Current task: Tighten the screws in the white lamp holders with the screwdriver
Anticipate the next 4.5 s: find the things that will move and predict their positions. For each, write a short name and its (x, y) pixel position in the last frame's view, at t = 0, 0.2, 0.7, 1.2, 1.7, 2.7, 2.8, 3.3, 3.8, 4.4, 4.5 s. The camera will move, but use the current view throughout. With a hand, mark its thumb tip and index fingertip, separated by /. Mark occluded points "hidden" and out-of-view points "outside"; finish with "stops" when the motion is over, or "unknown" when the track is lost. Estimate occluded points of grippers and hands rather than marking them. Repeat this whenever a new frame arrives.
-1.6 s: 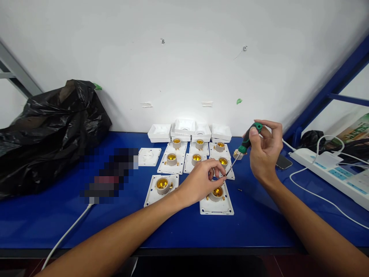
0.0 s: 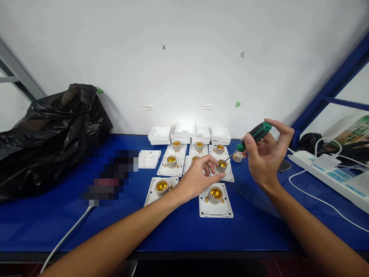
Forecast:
green and black screwdriver: (246, 144) (249, 142) (238, 152) (227, 160) (226, 161) (223, 163) (224, 164) (225, 166) (223, 167) stops
small metal screw: (217, 168) (220, 167) (217, 188) (215, 189) (214, 189) hidden hidden hidden hidden hidden hidden
left hand: (228, 177)/(219, 169) (234, 190)/(221, 171) (221, 211)/(216, 191) (221, 211)/(214, 192) (220, 211)/(214, 191) (221, 211)/(213, 191) (221, 211)/(214, 191) (221, 212)/(215, 192) (221, 211)/(213, 190) stops
right hand: (244, 137)/(264, 124) (248, 134)/(268, 122) (235, 144)/(247, 130) (220, 159)/(231, 141) (220, 162)/(229, 143) (217, 166)/(227, 146) (217, 168)/(228, 146) (220, 170)/(227, 148) (220, 172)/(224, 150) (217, 171)/(218, 148) (217, 171)/(217, 148)

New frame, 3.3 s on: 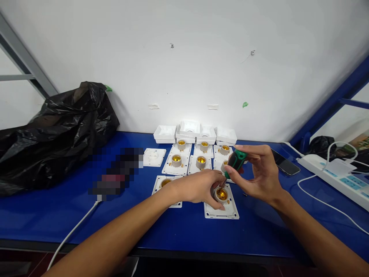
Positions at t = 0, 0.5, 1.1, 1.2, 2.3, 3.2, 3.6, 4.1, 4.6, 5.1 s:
green and black screwdriver: (232, 167) (230, 167) (229, 166) (229, 166) (227, 167) (224, 166) (225, 165) (223, 165) (230, 165) (224, 164)
right hand: (226, 171)/(235, 148) (227, 172)/(232, 150) (224, 171)/(225, 148) (224, 172)/(225, 148) (223, 174)/(222, 146) (223, 169)/(220, 143) (224, 167)/(220, 143) (228, 167)/(217, 139) (222, 173)/(226, 150) (221, 171)/(222, 143)

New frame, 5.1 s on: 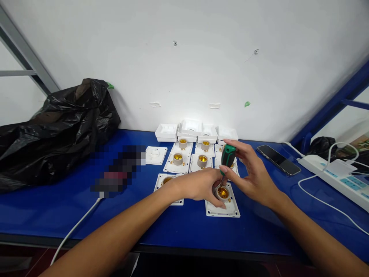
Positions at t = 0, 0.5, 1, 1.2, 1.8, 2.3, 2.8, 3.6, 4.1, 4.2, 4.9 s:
left hand: (228, 210)/(219, 191) (228, 212)/(218, 190) (230, 210)/(220, 189) (227, 211)/(216, 191) (225, 208)/(214, 192) (228, 209)/(215, 192) (226, 210)/(213, 194) (226, 211)/(219, 196) (227, 210)/(215, 197) (227, 209)/(218, 197) (228, 211)/(215, 194)
right hand: (223, 169)/(224, 142) (227, 167)/(228, 143) (227, 166)/(233, 148) (229, 158)/(230, 146) (227, 162)/(233, 146) (223, 165)/(228, 146) (227, 165)/(226, 141) (219, 171)/(226, 150) (216, 172)/(223, 148) (214, 171)/(223, 147) (218, 168)/(221, 145)

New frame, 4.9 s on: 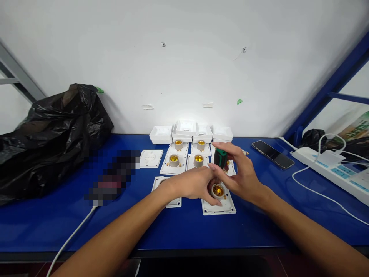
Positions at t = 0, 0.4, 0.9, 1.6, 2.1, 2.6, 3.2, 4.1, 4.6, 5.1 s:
green and black screwdriver: (220, 164) (221, 164) (221, 164) (222, 165) (223, 162) (223, 164) (227, 165) (224, 163) (224, 163) (221, 164)
right hand: (213, 167)/(213, 145) (211, 167)/(214, 146) (216, 165)/(217, 145) (220, 163)/(220, 147) (220, 161)/(223, 144) (219, 162)/(224, 144) (223, 160)/(228, 148) (223, 160)/(227, 144) (224, 162)/(224, 146) (219, 163)/(220, 145)

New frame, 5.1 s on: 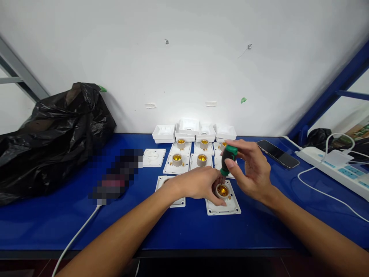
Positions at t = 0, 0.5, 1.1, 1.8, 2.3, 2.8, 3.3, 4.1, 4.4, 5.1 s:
right hand: (224, 162)/(226, 144) (222, 161)/(235, 146) (230, 155)/(224, 140) (239, 155)/(231, 142) (232, 155)/(223, 138) (226, 158)/(223, 143) (224, 159)/(232, 143) (223, 161)/(227, 146) (223, 160)/(228, 146) (218, 163)/(227, 143)

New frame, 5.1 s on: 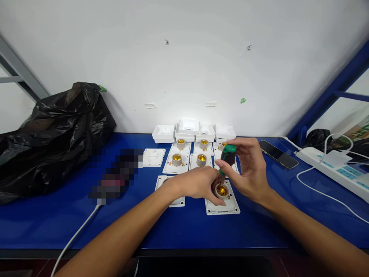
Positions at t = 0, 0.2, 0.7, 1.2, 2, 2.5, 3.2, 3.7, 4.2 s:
green and black screwdriver: (227, 162) (225, 163) (227, 161) (225, 162) (226, 161) (227, 161) (226, 161) (241, 153) (234, 158)
right hand: (217, 163)/(226, 144) (219, 165)/(225, 147) (222, 160)/(230, 146) (220, 163)/(229, 147) (220, 162)/(231, 146) (220, 163)/(231, 148) (220, 160)/(230, 146) (232, 149)/(239, 139) (225, 156)/(227, 148)

